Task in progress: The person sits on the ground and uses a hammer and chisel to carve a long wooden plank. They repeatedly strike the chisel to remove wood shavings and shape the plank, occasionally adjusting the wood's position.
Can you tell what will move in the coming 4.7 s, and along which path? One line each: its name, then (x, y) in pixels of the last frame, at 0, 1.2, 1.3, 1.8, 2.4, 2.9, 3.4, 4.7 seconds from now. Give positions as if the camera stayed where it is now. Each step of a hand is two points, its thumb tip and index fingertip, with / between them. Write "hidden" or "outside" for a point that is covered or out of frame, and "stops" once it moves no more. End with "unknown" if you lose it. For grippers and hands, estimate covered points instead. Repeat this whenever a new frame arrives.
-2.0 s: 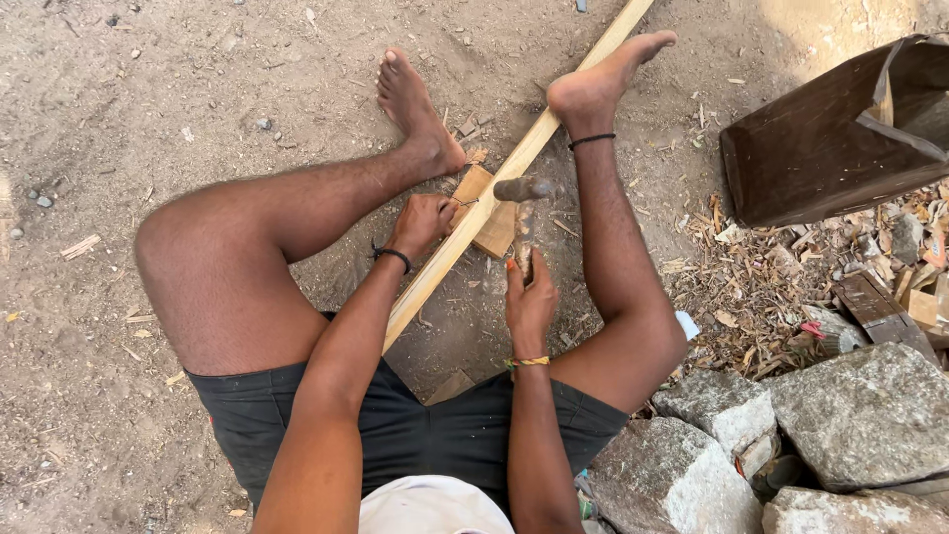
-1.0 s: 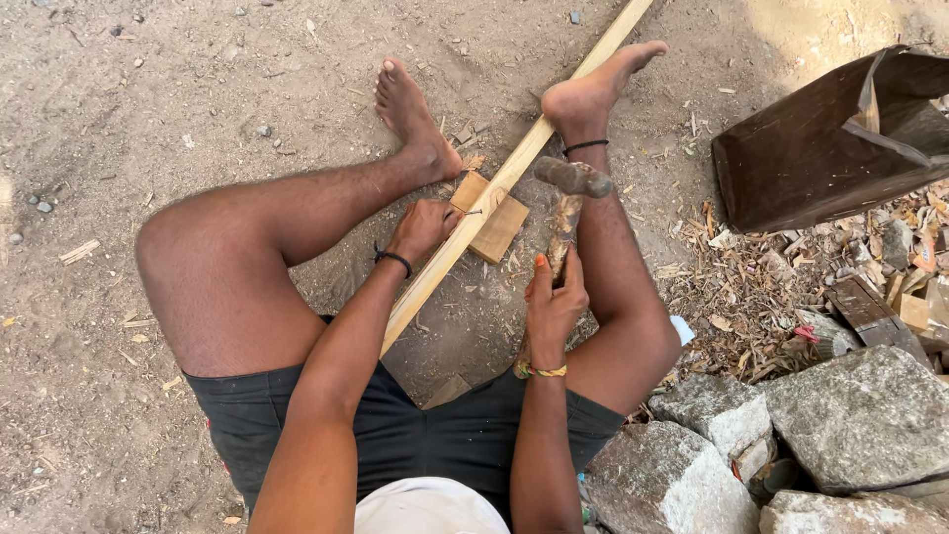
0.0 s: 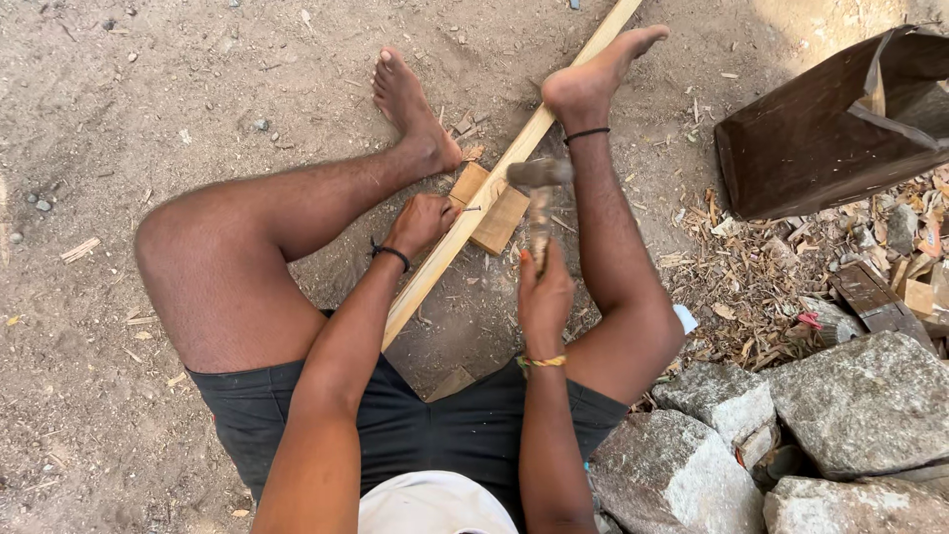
wooden-handled hammer: (540, 217) (553, 232) (564, 227) (562, 230) (542, 232) (524, 222) (549, 219) (521, 238)
right hand: (527, 255)/(539, 244) (544, 269)/(556, 257) (551, 263)/(565, 247) (544, 267)/(569, 252) (532, 268)/(551, 253) (517, 256)/(537, 239) (533, 253)/(551, 236) (518, 270)/(535, 253)

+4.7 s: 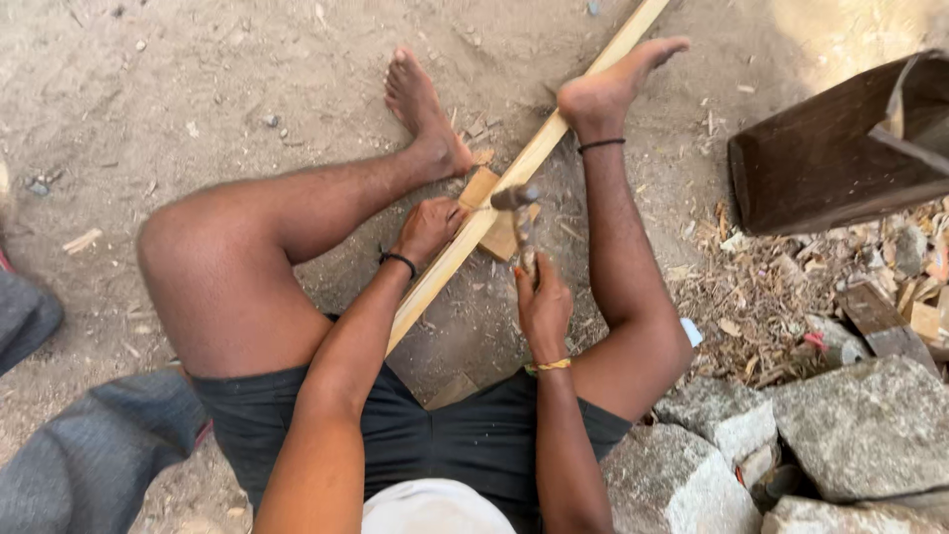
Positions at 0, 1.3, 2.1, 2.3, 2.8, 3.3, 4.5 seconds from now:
wooden-handled hammer: (523, 237) (574, 220) (507, 234) (547, 216) (517, 224) (570, 227) (506, 277)
long pale wooden plank: (520, 171) (520, 171) (520, 171) (520, 171) (520, 171) (520, 171) (527, 152)
left hand: (462, 209)/(454, 211) (470, 210)/(461, 213) (469, 209)/(459, 212) (472, 207)/(460, 211) (471, 212)/(459, 219) (472, 217)/(458, 220) (475, 240)/(458, 216)
right hand: (520, 270)/(538, 253) (552, 254)/(574, 237) (506, 266)/(526, 246) (535, 254)/(557, 234) (516, 254)/(534, 237) (552, 263)/(572, 246) (503, 266)/(497, 282)

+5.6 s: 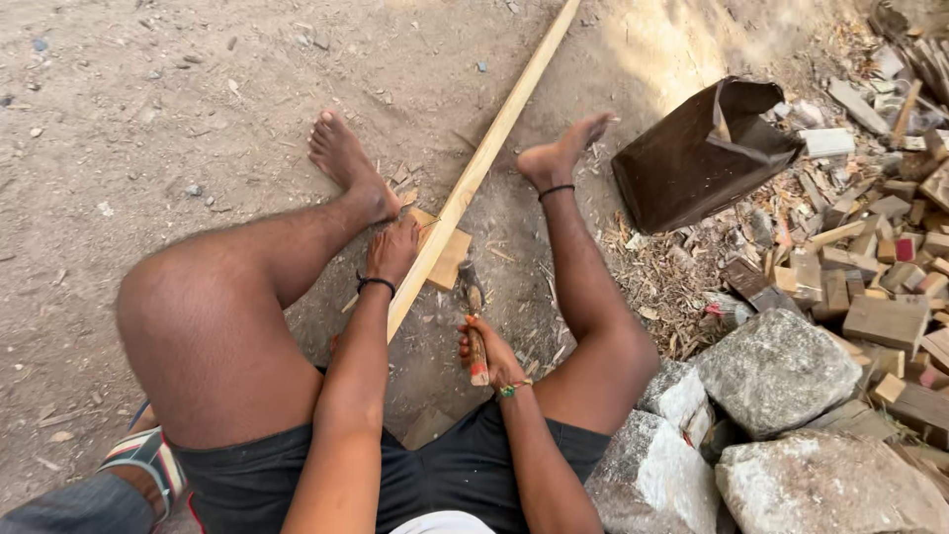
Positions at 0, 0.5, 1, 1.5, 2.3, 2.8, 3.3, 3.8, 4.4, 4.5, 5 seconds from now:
wooden-handled hammer: (474, 323) (465, 308) (499, 265) (515, 240) (499, 240) (495, 246) (465, 260) (509, 226) (523, 234) (517, 235) (511, 245)
long pale wooden plank: (477, 169) (459, 189) stops
thin nail-like metal chisel: hidden hidden (422, 218) (424, 222) (422, 232) (425, 228) (422, 228) (428, 230) stops
left hand: (420, 223)/(412, 226) (412, 222)/(405, 218) (415, 221)/(410, 217) (418, 226)/(408, 231) (411, 234)/(402, 243) stops
right hand: (468, 315)/(459, 328) (450, 328)/(450, 326) (482, 311)/(495, 293) (495, 289)/(514, 268) (484, 293)/(509, 272) (482, 294)/(494, 280) (469, 304)/(484, 279) (493, 278)/(515, 256) (505, 282)/(526, 263) (502, 282)/(524, 263) (499, 293)/(519, 274)

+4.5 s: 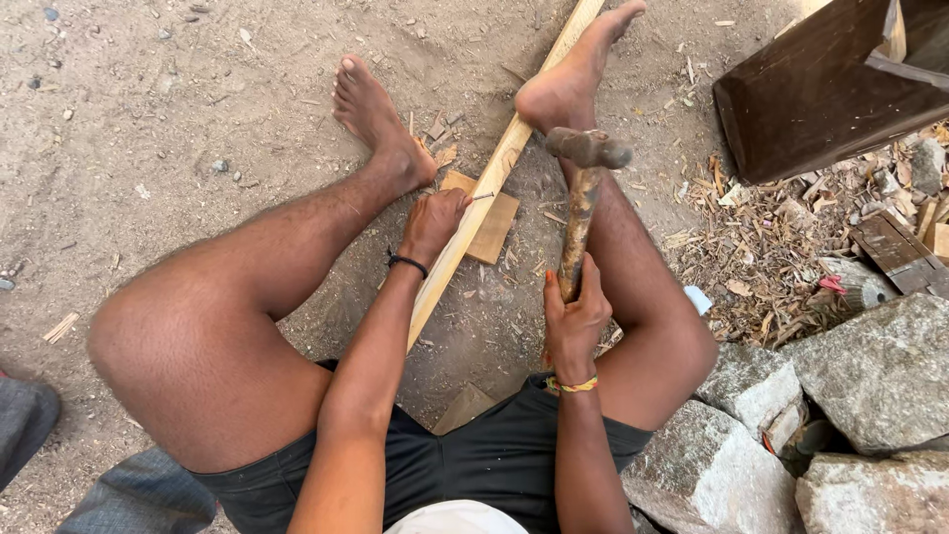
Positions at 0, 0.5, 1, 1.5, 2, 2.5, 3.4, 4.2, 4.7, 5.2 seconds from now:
wooden-handled hammer: (578, 218) (571, 228) (529, 249) (537, 237) (567, 224) (548, 233) (562, 215) (584, 213) (555, 234) (521, 245)
right hand: (554, 272)/(583, 253) (548, 284)/(575, 264) (519, 299)/(536, 284) (523, 293)/(548, 270) (542, 286)/(569, 263) (532, 289)/(554, 268) (541, 278)/(571, 254) (557, 277)/(583, 252) (537, 289)/(556, 265) (520, 290)/(540, 267)

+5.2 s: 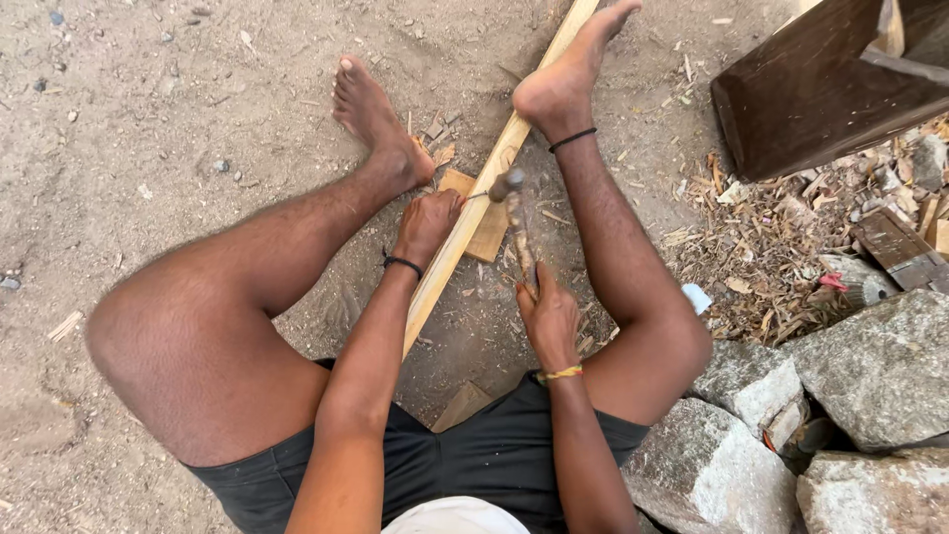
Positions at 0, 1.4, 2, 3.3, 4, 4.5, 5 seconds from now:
wooden-handled hammer: (520, 239) (575, 203) (511, 226) (585, 188) (600, 207) (548, 230) (521, 235)
right hand: (520, 283)/(539, 260) (552, 265)/(573, 240) (512, 279)/(530, 255) (558, 255)/(587, 228) (568, 273)/(593, 244) (531, 289)/(554, 266) (524, 279)/(536, 257)

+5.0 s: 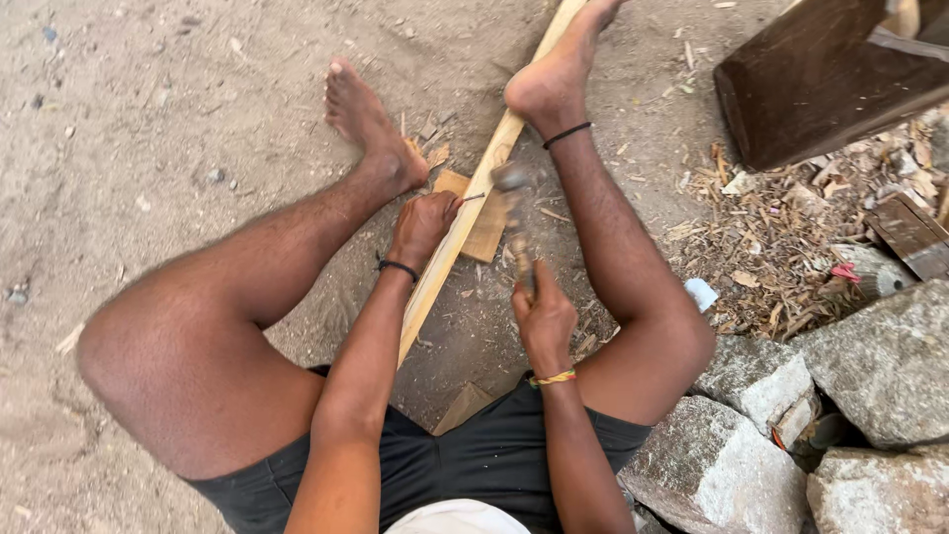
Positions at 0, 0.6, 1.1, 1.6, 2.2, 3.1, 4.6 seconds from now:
wooden-handled hammer: (519, 237) (574, 208) (543, 204) (526, 225) (524, 245) stops
long pale wooden plank: (486, 174) (486, 174) (486, 174) (486, 174) (486, 174) (558, 114) outside
thin nail-like metal chisel: (472, 197) (471, 184) (474, 186) (460, 181) (592, 269) hidden hidden
left hand: (459, 203)/(450, 209) (458, 188)/(449, 194) (461, 187)/(451, 194) (452, 185)/(442, 196) (584, 266)/(576, 256) (449, 278)/(435, 244) unknown
right hand: (524, 281)/(536, 259) (553, 275)/(575, 249) (529, 270)/(542, 258) (520, 275)/(527, 264) (601, 284)/(614, 258) (591, 268)/(596, 261) outside

